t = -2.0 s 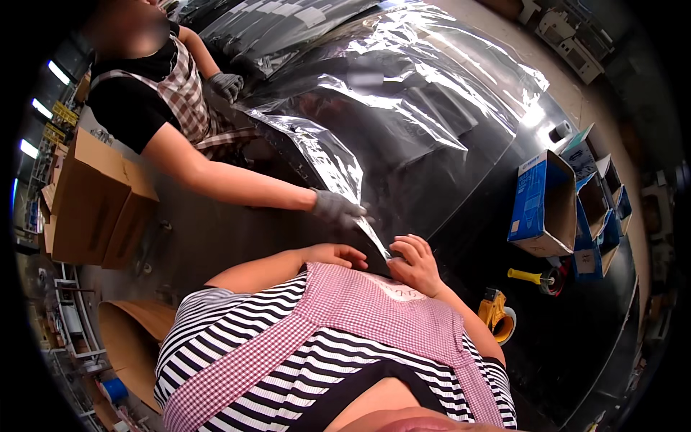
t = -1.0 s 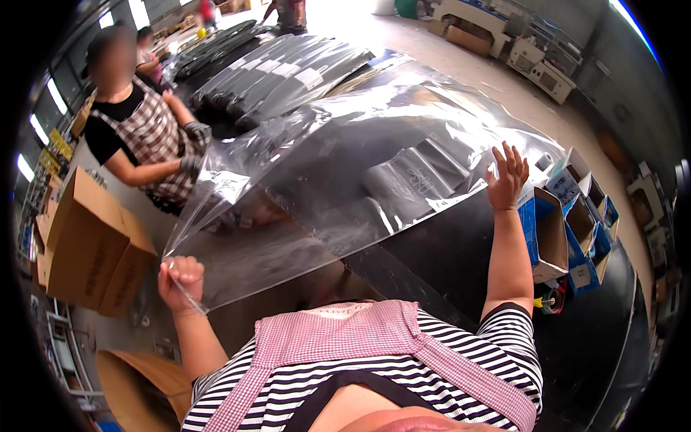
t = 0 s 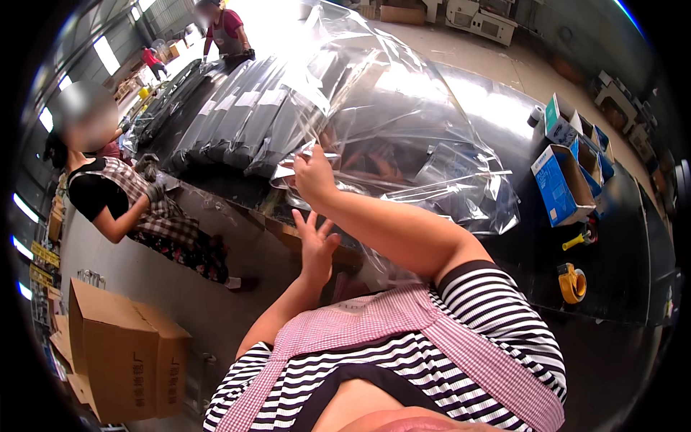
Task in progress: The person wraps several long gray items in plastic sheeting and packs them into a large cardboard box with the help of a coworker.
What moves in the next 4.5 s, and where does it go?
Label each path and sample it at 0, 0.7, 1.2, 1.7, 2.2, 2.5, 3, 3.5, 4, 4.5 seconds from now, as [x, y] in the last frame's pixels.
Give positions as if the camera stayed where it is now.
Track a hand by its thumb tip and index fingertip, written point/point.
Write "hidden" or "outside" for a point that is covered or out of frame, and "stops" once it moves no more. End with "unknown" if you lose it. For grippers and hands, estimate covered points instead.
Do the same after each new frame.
large clear plastic bag: [399, 135] [373, 159] [382, 149] [398, 144] [404, 43] [443, 75] [419, 150] [427, 170] [400, 155] [389, 148]
left hand: [337, 231]/[299, 208] [283, 212]/[280, 213] [291, 188]/[287, 184] [282, 163]/[286, 160] [482, 77]/[488, 80] [414, 148]/[412, 149] [392, 251]/[405, 246] [375, 177]/[356, 168] [337, 194]/[329, 197] [321, 196]/[320, 197]
right hand: [296, 156]/[299, 154] [318, 96]/[321, 78] [313, 186]/[308, 169] [359, 184]/[363, 137] [329, 53]/[330, 55] [435, 51]/[432, 39] [446, 240]/[445, 234] [489, 242]/[488, 238] [489, 181]/[501, 172] [354, 190]/[351, 191]

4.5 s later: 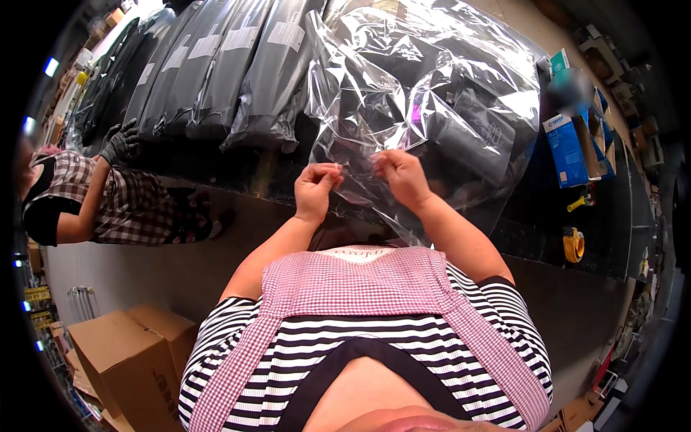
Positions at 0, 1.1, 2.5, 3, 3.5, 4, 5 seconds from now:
large clear plastic bag: [421, 108] [439, 112] [405, 65] [413, 70] [425, 40] [421, 74] [390, 105]
long gray wrapped package: [279, 59] [279, 59] [304, 48] [381, 176] [393, 173] [413, 207] [390, 126]
left hand: [334, 171]/[333, 172] [313, 80]/[315, 70] [342, 194]/[349, 188] [357, 179]/[369, 165] [345, 42]/[356, 53] [327, 125]/[332, 105] [268, 185]/[252, 156]
right hand: [379, 162]/[374, 162] [466, 191]/[466, 186] [332, 84]/[325, 92] [392, 259]/[383, 259] [412, 279]/[396, 276] [432, 285]/[413, 276] [377, 236]/[357, 241]

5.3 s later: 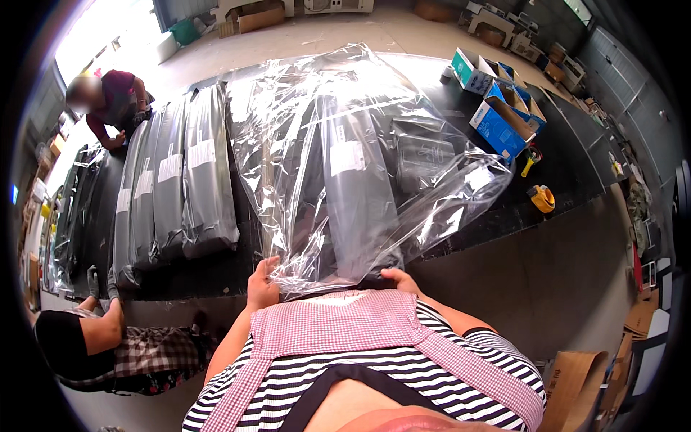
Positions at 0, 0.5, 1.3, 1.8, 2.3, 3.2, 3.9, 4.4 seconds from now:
large clear plastic bag: [345, 167] [332, 170] [322, 177] [317, 172] [304, 182] [303, 167] [310, 140] [328, 162]
long gray wrapped package: [356, 184] [380, 142] [373, 151] [387, 145] [384, 148] [387, 128] stops
long gray wrapped package: [205, 170] [205, 170] [205, 170] [205, 170] [205, 170] [207, 169] [267, 196] [288, 242]
left hand: [273, 277]/[274, 259] [246, 270]/[247, 256] [236, 283]/[230, 278] [192, 243]/[184, 246] [217, 295]/[209, 292] [273, 283]/[278, 258] [273, 281]/[273, 258] [283, 290]/[277, 263]
right hand: [383, 269]/[366, 276] [395, 220]/[431, 192] [378, 232]/[401, 212] [389, 213]/[412, 196] [390, 223]/[420, 213] [206, 229]/[232, 193] [292, 214]/[292, 227] [327, 259]/[325, 256]

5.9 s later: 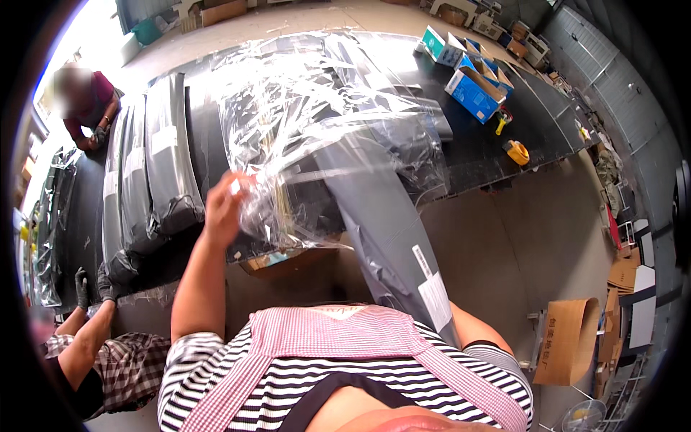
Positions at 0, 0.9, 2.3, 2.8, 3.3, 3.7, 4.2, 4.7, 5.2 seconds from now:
large clear plastic bag: [324, 130] [318, 127] [269, 115] [275, 115] [301, 121] [297, 126] [331, 126] [311, 123] [298, 123]
long gray wrapped package: [383, 227] [354, 142] [357, 102] stops
long gray wrapped package: [167, 154] [167, 154] [175, 159] [262, 212] [289, 208] [381, 223] [364, 245] [366, 197] [317, 126]
left hand: [235, 188]/[252, 182] [247, 250]/[243, 237] [264, 253]/[267, 231] [270, 246]/[273, 236] [266, 243]/[263, 225] [264, 132]/[268, 151] [244, 156]/[251, 150] [246, 205]/[253, 189] [255, 219]/[257, 207]
right hand: [439, 283]/[404, 278] [415, 224]/[392, 226] [182, 197]/[190, 195] [377, 269]/[366, 281] [323, 274]/[318, 268] [444, 345]/[416, 324] [445, 331]/[418, 319] [381, 156]/[358, 165] [324, 214]/[319, 179]

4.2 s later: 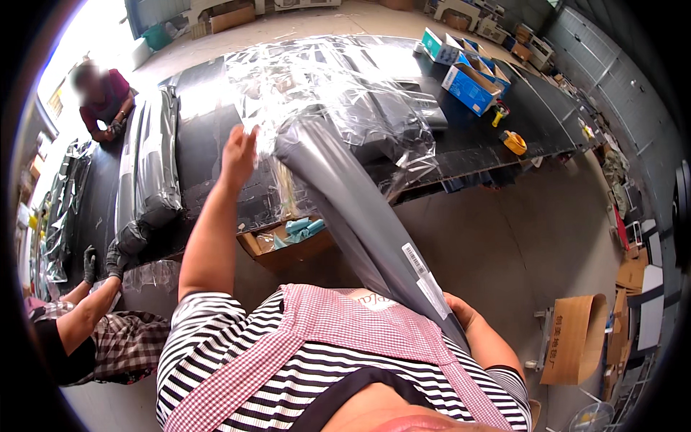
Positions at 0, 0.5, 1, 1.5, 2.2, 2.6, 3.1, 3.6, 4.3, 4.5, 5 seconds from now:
large clear plastic bag: [329, 108] [312, 105] [302, 108] [285, 107] [260, 107] [274, 94] [310, 97] [340, 89] [311, 103] [291, 93] [282, 96]
long gray wrapped package: [362, 221] [366, 182] [320, 117] [338, 114] [337, 104] stops
long gray wrapped package: [159, 154] [159, 154] [159, 154] [159, 154] [166, 160] [226, 165] [294, 198] [324, 195] [364, 191] [349, 162] [291, 128]
left hand: [254, 131]/[261, 128] [253, 174]/[261, 164] [261, 191]/[264, 181] [256, 195]/[260, 202] [255, 218]/[257, 205] [259, 224]/[260, 211] [260, 205]/[262, 199] [235, 96]/[246, 96] [261, 190]/[268, 181] [250, 183]/[259, 173] [239, 180]/[255, 181]
right hand: [438, 301]/[413, 293] [375, 136]/[356, 145] [325, 192]/[320, 158] [343, 176]/[346, 141] [162, 185]/[185, 176] [266, 171]/[270, 185] [328, 243]/[332, 246] [441, 310]/[409, 282] [399, 225]/[382, 218] [349, 140]/[342, 140] [273, 202]/[260, 171]

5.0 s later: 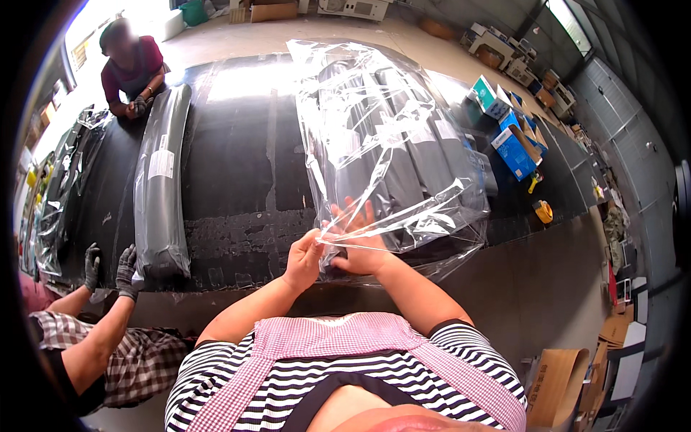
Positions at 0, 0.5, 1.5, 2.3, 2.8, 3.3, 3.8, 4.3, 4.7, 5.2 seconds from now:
large clear plastic bag: [383, 151] [363, 156] [346, 139] [385, 149] [414, 148] [435, 163] [409, 140] [423, 154] [427, 162] [428, 197]
long gray wrapped package: [354, 167] [363, 141] [363, 141] [363, 141] [363, 141] [363, 141] hidden hidden hidden hidden
long gray wrapped package: [161, 181] [161, 181] [186, 186] [338, 258] [426, 301] [449, 267] [387, 175] [391, 171] [391, 159] [386, 159]
left hand: [321, 238]/[334, 239] [304, 239]/[311, 243] [314, 268]/[317, 251] [303, 239]/[303, 225] [305, 116]/[315, 125] [344, 254]/[347, 238] [345, 256]/[359, 250] [347, 243]/[360, 249] [332, 240]/[345, 238] [335, 266]/[287, 262]
right hand: [339, 255]/[330, 220] [352, 227]/[364, 193] [203, 207]/[204, 216] [382, 293]/[367, 297] [477, 361]/[459, 359] [459, 281]/[442, 281] [398, 128]/[385, 130] [421, 167]/[409, 159] [397, 224]/[409, 185] [464, 259]/[483, 235]

